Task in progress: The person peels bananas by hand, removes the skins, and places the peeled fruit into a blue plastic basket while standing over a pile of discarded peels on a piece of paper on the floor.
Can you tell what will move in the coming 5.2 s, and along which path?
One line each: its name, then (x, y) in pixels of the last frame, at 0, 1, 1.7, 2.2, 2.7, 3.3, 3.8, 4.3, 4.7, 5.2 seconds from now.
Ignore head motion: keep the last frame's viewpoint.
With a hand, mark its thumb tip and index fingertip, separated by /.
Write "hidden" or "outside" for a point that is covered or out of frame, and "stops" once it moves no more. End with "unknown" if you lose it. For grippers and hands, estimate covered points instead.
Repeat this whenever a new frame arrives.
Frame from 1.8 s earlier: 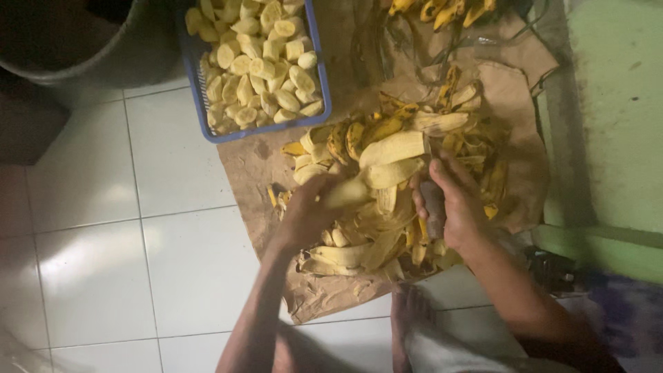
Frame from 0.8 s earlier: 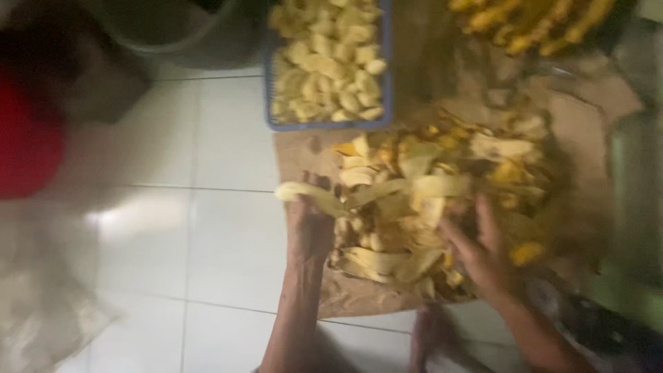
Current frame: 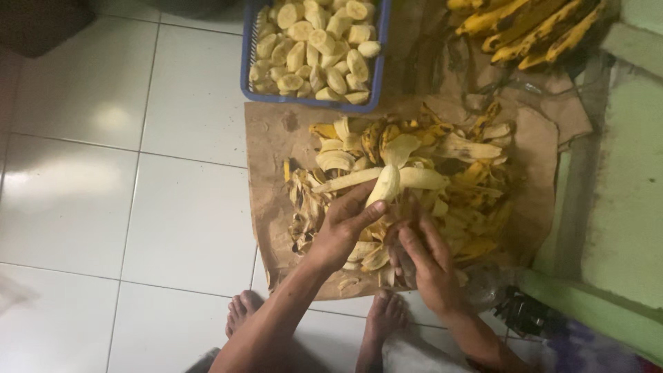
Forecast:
small knife with dark handle: (405, 249) (408, 247) (399, 234) (405, 247) (396, 233) (396, 253) (446, 248) (478, 252) (463, 259) (458, 246)
banana: (383, 191) (353, 121) (390, 185) (347, 123) (386, 177) (328, 90) hidden hidden hidden hidden
left hand: (385, 204)/(389, 179) (348, 108)/(356, 92) (387, 197)/(388, 173) (346, 131)/(350, 109) (385, 189)/(390, 164) (325, 112)/(327, 98) (337, 113)/(341, 104) (451, 195)/(451, 145) (429, 144)/(430, 138) (438, 186)/(446, 157)
right hand: (406, 231)/(407, 193) (405, 224)/(404, 192) (400, 221)/(413, 181) (402, 219)/(403, 183) (396, 214)/(407, 177) (391, 227)/(397, 196) (455, 217)/(443, 192) (486, 227)/(471, 206) (478, 227)/(471, 212) (475, 226)/(467, 198)

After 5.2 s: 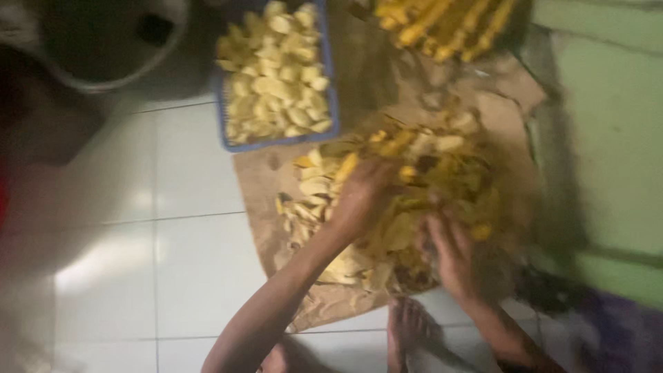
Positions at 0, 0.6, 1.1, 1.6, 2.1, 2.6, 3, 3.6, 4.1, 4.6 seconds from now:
small knife with dark handle: (431, 243) (392, 213) (426, 228) (395, 221) (404, 196) (400, 215) (387, 242) (366, 238) (374, 227) (363, 215)
banana: (399, 173) (375, 198) (346, 191) (367, 205) (373, 218) (353, 214) (311, 190) (343, 198) (326, 146) (343, 174)
left hand: (399, 191)/(397, 164) (376, 210)/(373, 190) (354, 203)/(347, 179) (371, 218)/(371, 192) (384, 222)/(370, 202) (349, 231)/(340, 212) (304, 202)/(312, 175) (337, 210)/(347, 190) (301, 141)/(323, 138) (340, 187)/(347, 165)
right hand: (439, 221)/(431, 196) (393, 218)/(393, 202) (427, 199)/(420, 207) (390, 230)/(378, 192) (392, 171)/(391, 161) (384, 184)/(375, 204) (379, 214)/(364, 190) (359, 227)/(364, 194) (363, 209)/(372, 178) (358, 204)/(366, 163)

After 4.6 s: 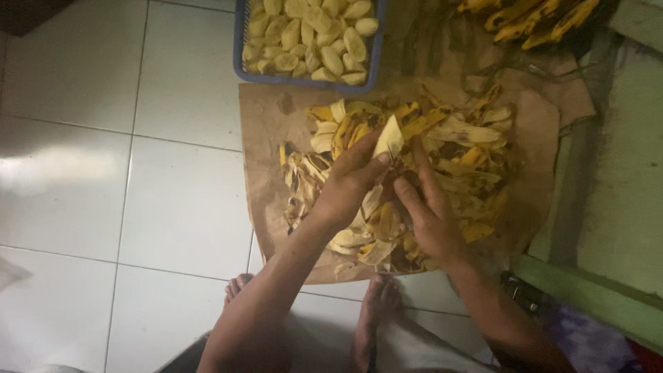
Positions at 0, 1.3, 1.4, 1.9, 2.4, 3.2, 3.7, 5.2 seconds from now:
small knife with dark handle: (400, 192) (397, 195) (400, 198) (418, 215) (435, 220) (407, 223) (402, 212) (368, 229)
banana: (388, 142) (391, 151) (394, 158) (300, 19) hidden hidden hidden hidden
banana: (358, 135) (358, 135) (358, 135) (358, 135) (365, 155) (377, 187) (365, 168) (346, 194)
left hand: (385, 155)/(392, 133) (383, 165)/(391, 140) (387, 172)/(393, 145) (303, 58)/(315, 19) (394, 141)/(390, 114) (378, 205)/(379, 181) (364, 180)/(367, 149) (336, 189)/(343, 176)
right hand: (400, 179)/(416, 135) (399, 184)/(415, 154) (400, 183)/(398, 165) (422, 190)/(421, 158) (446, 188)/(434, 161) (417, 198)/(393, 210) (402, 203)/(395, 166) (363, 237)/(355, 202)

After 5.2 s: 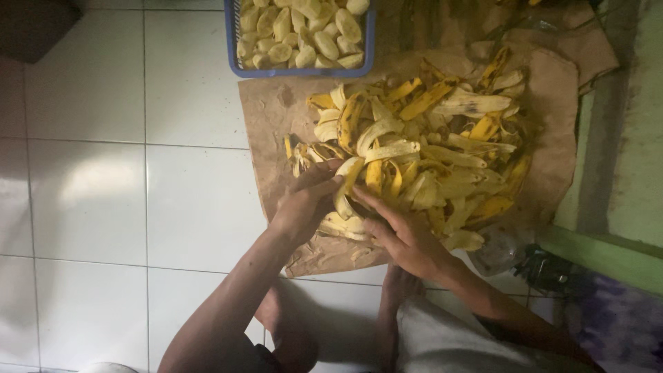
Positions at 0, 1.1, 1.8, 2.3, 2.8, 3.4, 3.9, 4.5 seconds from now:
small knife with dark handle: (371, 216) (424, 206) (488, 196) (485, 200) (468, 203) (413, 199) (406, 192) (408, 180)
banana: (348, 181) (347, 183) (430, 129) (475, 166) (414, 153) (402, 152) (388, 129) (396, 123)
left hand: (336, 177)/(344, 163) (350, 199)/(342, 159) (424, 125)/(442, 117) (428, 184)/(434, 148) (409, 160)/(416, 141) (398, 168)/(405, 141) (380, 142)/(390, 138) (393, 137)/(405, 116)
right hand: (366, 223)/(357, 189) (395, 202)/(391, 171) (515, 172)/(497, 144) (480, 164)/(472, 167) (488, 174)/(449, 185) (413, 193)/(418, 147) (402, 169)/(397, 143) (409, 168)/(420, 118)

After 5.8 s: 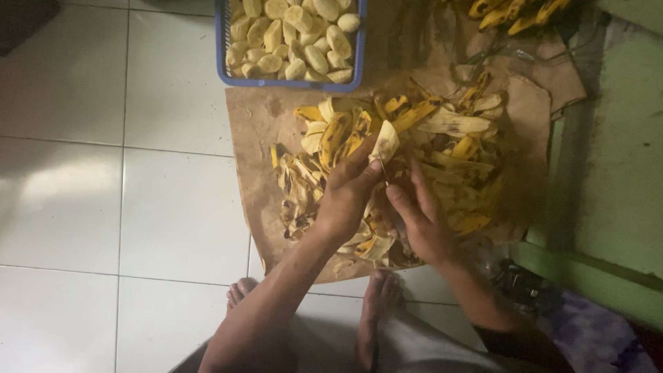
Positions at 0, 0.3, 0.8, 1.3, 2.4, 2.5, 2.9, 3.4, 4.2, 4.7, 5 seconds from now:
small knife with dark handle: (392, 199) (390, 208) (404, 223) (410, 228) (403, 213) (401, 213) (405, 211) (438, 205) (380, 179) (405, 201) (417, 211)
banana: (384, 144) (388, 157) (309, 36) hidden hidden hidden hidden hidden hidden hidden hidden
banana: (334, 138) (334, 138) (334, 138) (334, 138) (379, 171) (386, 175) (383, 193) (337, 160) (349, 162) (346, 164) (342, 164)
left hand: (378, 164)/(382, 134) (380, 169)/(387, 147) (323, 59)/(312, 33) (329, 72)/(332, 52) (377, 190)/(373, 158) (381, 197)/(380, 160) (377, 209)/(382, 180) (328, 173)/(323, 148) (357, 177)/(358, 147) (349, 182)/(345, 138) (348, 181)/(339, 143)
right hand: (394, 187)/(401, 148) (393, 192)/(404, 150) (400, 198)/(400, 164) (407, 200)/(403, 169) (407, 204)/(396, 176) (404, 206)/(397, 181) (411, 206)/(397, 194) (444, 178)/(418, 188) (377, 186)/(368, 150) (407, 166)/(388, 181) (426, 183)/(404, 184)

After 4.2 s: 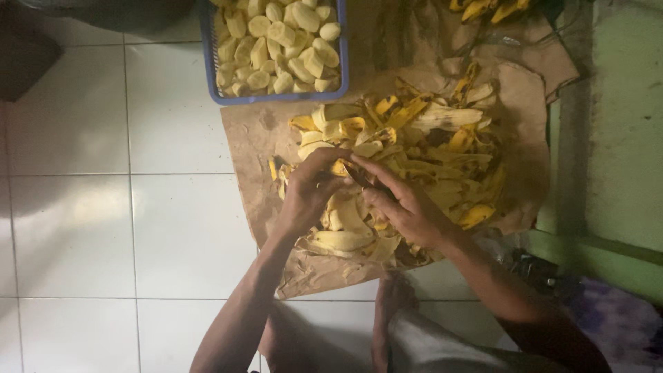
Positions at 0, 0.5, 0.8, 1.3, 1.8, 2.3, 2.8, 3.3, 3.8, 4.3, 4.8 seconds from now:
small knife with dark handle: (369, 184) (397, 204) (409, 215) (424, 200) (413, 209) (380, 216) (374, 216) (373, 192) (370, 185) (369, 182) (370, 176)
banana: (340, 169) (337, 172) (333, 172) (319, 199) (231, 148) (343, 162) (349, 170) (321, 87) (351, 126) (353, 114) (349, 112)
left hand: (348, 184)/(346, 154) (340, 189)/(333, 147) (339, 188)/(328, 151) (321, 219)/(326, 183) (215, 142)/(234, 124) (342, 176)/(351, 153) (350, 182)/(354, 158) (311, 83)/(320, 91) (351, 140)/(356, 125) (331, 114)/(343, 105) (345, 130)/(354, 108)
right hand: (366, 193)/(356, 156) (395, 170)/(379, 186) (415, 185)/(395, 188) (432, 168)/(417, 169) (419, 180)/(402, 178) (378, 193)/(373, 158) (372, 201)/(369, 173) (370, 162)/(366, 127) (373, 167)/(376, 128) (369, 159)/(365, 123) (375, 158)/(378, 118)

